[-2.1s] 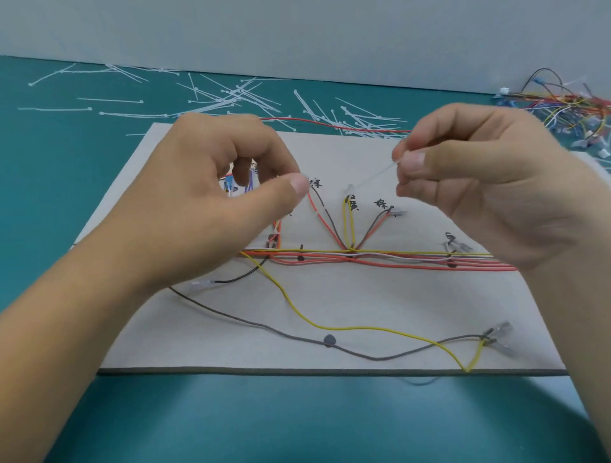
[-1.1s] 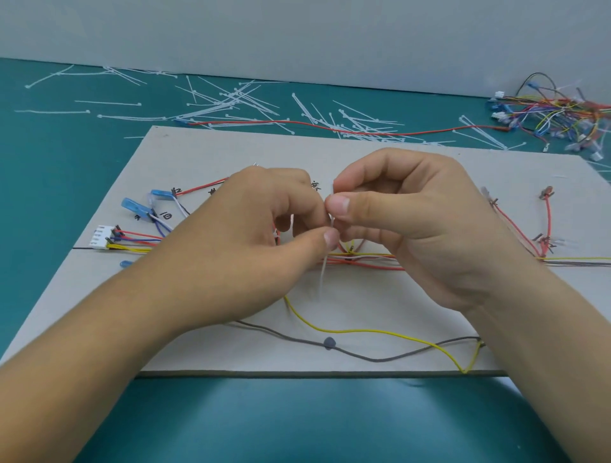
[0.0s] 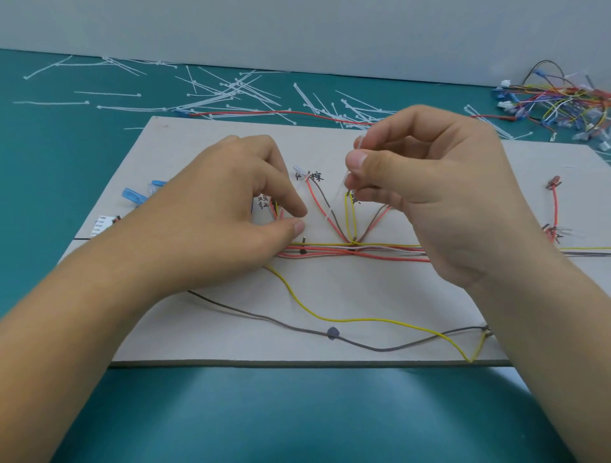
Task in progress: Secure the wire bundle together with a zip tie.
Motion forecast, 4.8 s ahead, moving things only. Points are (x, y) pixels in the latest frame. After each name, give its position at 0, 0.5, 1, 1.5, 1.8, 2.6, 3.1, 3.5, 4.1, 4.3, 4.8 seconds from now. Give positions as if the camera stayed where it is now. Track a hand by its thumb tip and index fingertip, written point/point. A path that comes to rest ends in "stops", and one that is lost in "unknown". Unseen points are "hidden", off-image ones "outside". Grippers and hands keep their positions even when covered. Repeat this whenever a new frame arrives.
white zip tie: (344, 181) (326, 219) (318, 236) (318, 233) (318, 234) (322, 237) (315, 240) (303, 245) (311, 230) stops
left hand: (304, 217)/(311, 216) (310, 256)/(301, 251) (313, 250)/(289, 237) (335, 273)/(303, 265) (328, 260)/(303, 264) (323, 221)/(317, 226) (310, 207)/(310, 219) (304, 214)/(304, 225) (300, 227)/(319, 234) (304, 234)/(319, 239) (305, 237)/(308, 234)
right hand: (350, 164)/(364, 155) (328, 196)/(332, 193) (321, 206)/(326, 205) (329, 197)/(335, 198) (325, 200)/(331, 199) (322, 221)/(324, 225) (326, 230)/(329, 234) (316, 230)/(317, 236) (323, 227)/(324, 232) (321, 224)/(324, 231) (320, 222)/(324, 234)

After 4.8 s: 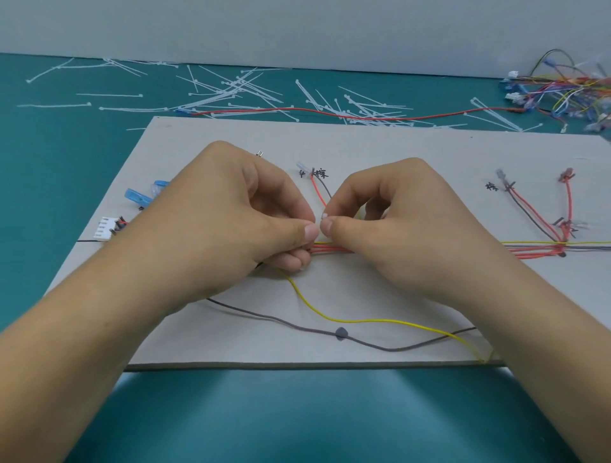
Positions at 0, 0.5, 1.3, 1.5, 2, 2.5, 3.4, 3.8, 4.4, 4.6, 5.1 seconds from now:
white zip tie: (320, 229) (319, 229) (318, 228) (318, 227) (318, 225) (318, 230) (317, 236) (312, 241) (312, 239) (313, 238) (313, 231)
left hand: (311, 235)/(314, 232) (308, 239)/(317, 228) (313, 237)/(318, 229) (315, 238)/(321, 227) (311, 236)/(316, 226) (311, 241)/(315, 223) (316, 231)/(324, 222) (319, 226)/(318, 223) (319, 230)/(322, 223) (322, 229)/(324, 223) (316, 225)/(315, 225)
right hand: (325, 220)/(330, 231) (326, 219)/(332, 233) (321, 222)/(329, 234) (323, 223)/(328, 234) (322, 212)/(324, 229) (323, 225)/(327, 229) (328, 220)/(329, 229) (329, 222)/(326, 228) (327, 217)/(325, 225) (332, 212)/(328, 220) (325, 208)/(325, 212)

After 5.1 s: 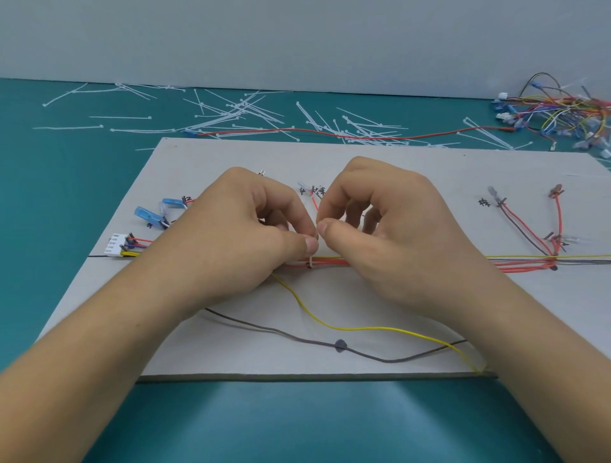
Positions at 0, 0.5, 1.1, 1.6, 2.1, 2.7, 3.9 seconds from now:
white zip tie: (313, 246) (319, 233) (322, 234) (330, 221) (328, 217) (325, 221) (334, 221)
left hand: (316, 240)/(315, 240) (318, 248)/(317, 248) (320, 251)/(316, 254) (318, 253)/(316, 254) (315, 252)/(315, 257) (319, 254)/(315, 258) (315, 251)/(320, 249)
right hand: (324, 224)/(324, 228) (332, 208)/(332, 213) (329, 209)/(330, 212) (348, 188)/(347, 194) (342, 200)/(345, 203) (325, 220)/(336, 218) (330, 232)/(338, 236)

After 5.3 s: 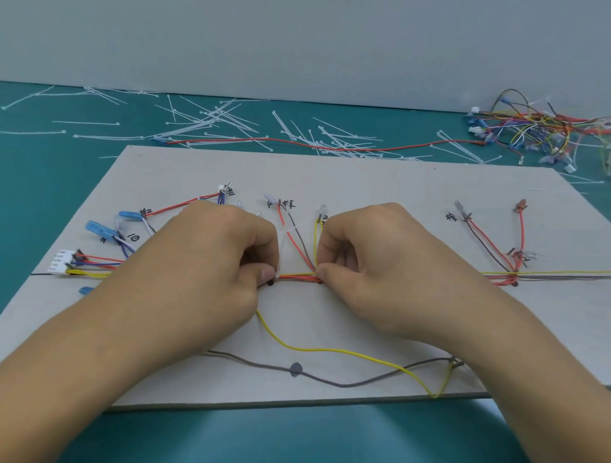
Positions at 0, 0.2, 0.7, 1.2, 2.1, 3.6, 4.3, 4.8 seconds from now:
white zip tie: (278, 250) (272, 250) (250, 254) (253, 258) (264, 248) stops
white zip tie: hidden hidden hidden hidden (327, 152) (309, 266) (312, 268) (304, 267)
left hand: (263, 267)/(264, 278) (255, 270)/(258, 281) (237, 271)/(238, 284) (239, 274)/(252, 278) (264, 270)/(257, 278) (310, 272)/(296, 287) (315, 277)/(307, 289) (307, 277)/(301, 288)
right hand: (327, 260)/(328, 273) (317, 260)/(318, 270) (309, 262)/(309, 273) (344, 151)/(329, 149) (334, 149)/(328, 151) (306, 230)/(295, 245) (312, 227)/(300, 237) (311, 227)/(293, 229)

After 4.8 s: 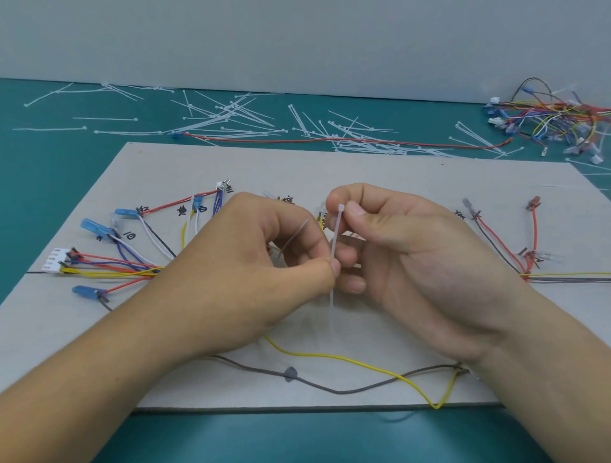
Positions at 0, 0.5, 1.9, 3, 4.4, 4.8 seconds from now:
white zip tie: (333, 258) (333, 259) (371, 192) (328, 229) (313, 262) (315, 264)
left hand: (337, 268)/(330, 279) (336, 270)/(332, 281) (302, 236)/(319, 241) (310, 283)/(298, 276) (329, 311)/(317, 304) (330, 311)/(326, 304)
right hand: (339, 217)/(322, 220) (335, 223)/(324, 222) (379, 178)/(379, 168) (340, 202)/(337, 199) (320, 232)/(315, 233) (319, 237)/(316, 235)

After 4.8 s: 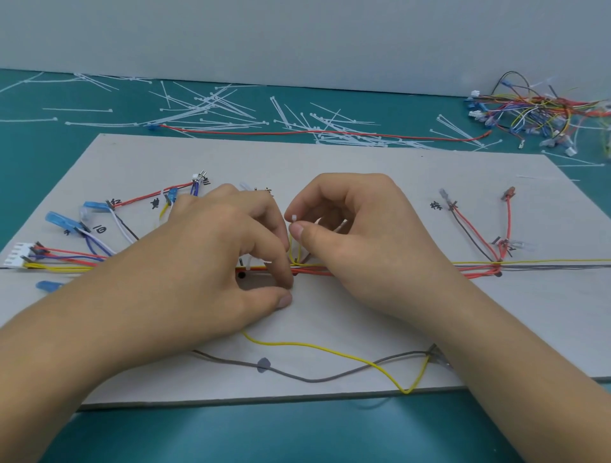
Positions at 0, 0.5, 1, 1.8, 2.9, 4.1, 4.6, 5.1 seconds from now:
left hand: (302, 301)/(300, 295) (308, 321)/(301, 291) (299, 316)/(292, 306) (287, 232)/(285, 240) (301, 246)/(296, 241) (284, 325)/(306, 284) (296, 330)/(296, 297) (294, 237)/(292, 251)
right hand: (295, 228)/(290, 226) (294, 229)/(290, 229) (296, 234)/(289, 232) (297, 242)/(297, 245) (299, 244)/(302, 247) (303, 240)/(301, 244) (303, 240)/(300, 243) (299, 246)/(301, 250)

